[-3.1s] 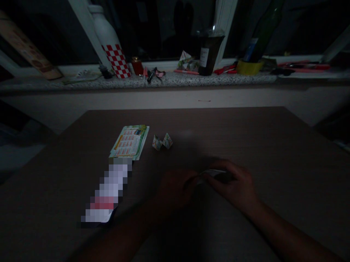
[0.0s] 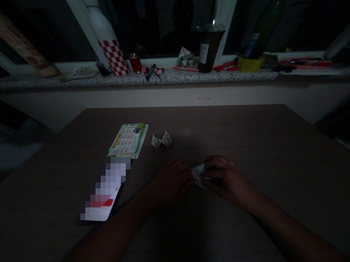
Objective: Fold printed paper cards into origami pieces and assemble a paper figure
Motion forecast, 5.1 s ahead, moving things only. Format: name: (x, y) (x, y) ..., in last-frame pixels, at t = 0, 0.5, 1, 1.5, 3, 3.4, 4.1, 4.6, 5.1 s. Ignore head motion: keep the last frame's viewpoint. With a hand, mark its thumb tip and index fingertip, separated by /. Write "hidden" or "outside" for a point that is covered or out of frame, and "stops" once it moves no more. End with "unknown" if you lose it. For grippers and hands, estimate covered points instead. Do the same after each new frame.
left hand: (194, 182)/(195, 182) (196, 175)/(194, 177) (195, 175)/(192, 177) (194, 175)/(192, 177) (201, 183)/(193, 177) (197, 182)/(192, 176) (183, 177)/(185, 175) (195, 178)/(196, 179) (198, 184)/(199, 184)
right hand: (205, 183)/(200, 179) (205, 182)/(201, 182) (204, 184)/(199, 179) (205, 185)/(199, 178) (208, 186)/(197, 178) (206, 186)/(196, 177) (209, 189)/(197, 177) (206, 181)/(201, 179) (207, 186)/(200, 185)

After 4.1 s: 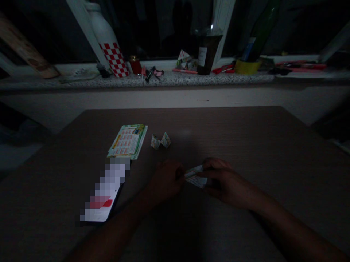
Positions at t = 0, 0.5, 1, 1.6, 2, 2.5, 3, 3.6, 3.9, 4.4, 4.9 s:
folded printed paper card: (196, 176) (198, 173) (199, 176) (201, 179) (204, 177) (197, 177) (196, 171) (199, 169) (198, 168) (203, 185) (200, 182)
left hand: (183, 177)/(184, 175) (194, 178)/(195, 179) (197, 183)/(198, 183) (194, 182)/(196, 184) (185, 174)/(186, 173) (192, 172)/(196, 173) (189, 172)/(189, 165) (192, 173)/(194, 173) (196, 181)/(198, 181) (195, 189)/(203, 177) (197, 193)/(197, 184)
right hand: (208, 188)/(196, 177) (205, 180)/(199, 179) (205, 186)/(199, 185) (209, 187)/(206, 187) (217, 176)/(215, 175) (210, 174)/(209, 178) (208, 174)/(208, 179) (207, 172)/(204, 169) (204, 180)/(201, 171) (206, 173)/(203, 173) (203, 188)/(196, 179)

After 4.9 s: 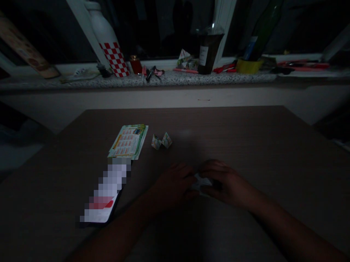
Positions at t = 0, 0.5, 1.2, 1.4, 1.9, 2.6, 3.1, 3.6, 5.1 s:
folded printed paper card: (201, 183) (204, 186) (203, 184) (204, 185) (201, 185) (200, 182) (200, 179) (200, 179) (205, 173)
left hand: (199, 194)/(198, 185) (202, 196)/(202, 184) (199, 193)/(199, 183) (200, 189)/(199, 184) (197, 174)/(196, 175) (196, 171)/(195, 174) (195, 172)/(195, 174) (196, 173)/(197, 176) (183, 172)/(180, 175)
right hand: (204, 189)/(198, 180) (205, 193)/(194, 181) (205, 182)/(196, 172) (203, 182)/(196, 172) (202, 173)/(194, 170) (205, 174)/(200, 170) (208, 174)/(203, 170) (210, 178)/(205, 171) (214, 165)/(212, 167)

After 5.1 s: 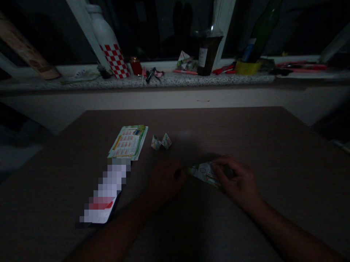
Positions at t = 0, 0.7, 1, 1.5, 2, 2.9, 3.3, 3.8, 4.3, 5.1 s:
left hand: (182, 172)/(180, 176) (198, 192)/(200, 181) (197, 190)/(199, 180) (197, 187)/(197, 183) (195, 184)/(196, 184) (194, 178)/(193, 178) (194, 177)/(193, 176) (195, 177)/(192, 175) (194, 177)/(192, 176) (200, 181)/(191, 177)
right hand: (213, 166)/(211, 168) (205, 178)/(199, 172) (207, 187)/(200, 178) (208, 189)/(200, 179) (208, 188)/(199, 178) (206, 178)/(202, 177) (206, 177)/(202, 178) (200, 179)/(200, 177) (205, 178)/(200, 177) (211, 178)/(200, 174)

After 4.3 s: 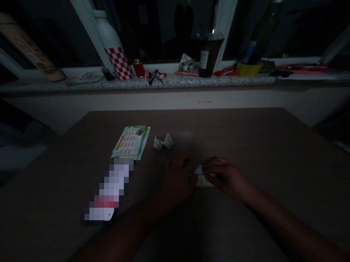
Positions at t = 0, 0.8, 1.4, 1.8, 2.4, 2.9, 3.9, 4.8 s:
folded printed paper card: (202, 178) (203, 177) (203, 178) (201, 177) (202, 178) (202, 177) (201, 172) (194, 170)
left hand: (196, 176)/(194, 175) (202, 181)/(193, 176) (195, 178)/(191, 178) (195, 179)/(191, 178) (187, 179)/(183, 177) (186, 179)/(184, 176) (198, 173)/(196, 173) (197, 170)/(195, 170)
right hand: (207, 177)/(202, 176) (212, 177)/(202, 173) (213, 177)/(202, 173) (202, 177)/(201, 172) (212, 177)/(203, 173) (213, 175)/(202, 165) (203, 174)/(204, 161) (209, 171)/(204, 167)

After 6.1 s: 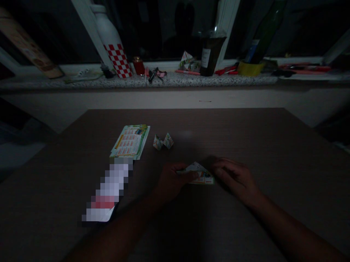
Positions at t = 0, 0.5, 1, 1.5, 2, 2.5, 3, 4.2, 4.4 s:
folded printed paper card: (198, 175) (205, 174) (208, 175) (208, 177) (208, 179) (209, 179) (209, 177) (201, 179) (202, 177)
left hand: (199, 174)/(197, 174) (197, 172)/(192, 166) (195, 170)/(196, 167) (196, 173)/(198, 176) (197, 172)/(191, 184) (198, 173)/(190, 187) (195, 171)/(195, 183) (189, 177)/(196, 170) (179, 166)/(187, 164)
right hand: (215, 170)/(212, 175) (209, 173)/(206, 173) (210, 173)/(208, 173) (208, 174)/(206, 175) (207, 176)/(206, 176) (207, 176)/(206, 177) (207, 175)/(205, 174) (211, 170)/(204, 168) (208, 169)/(201, 159)

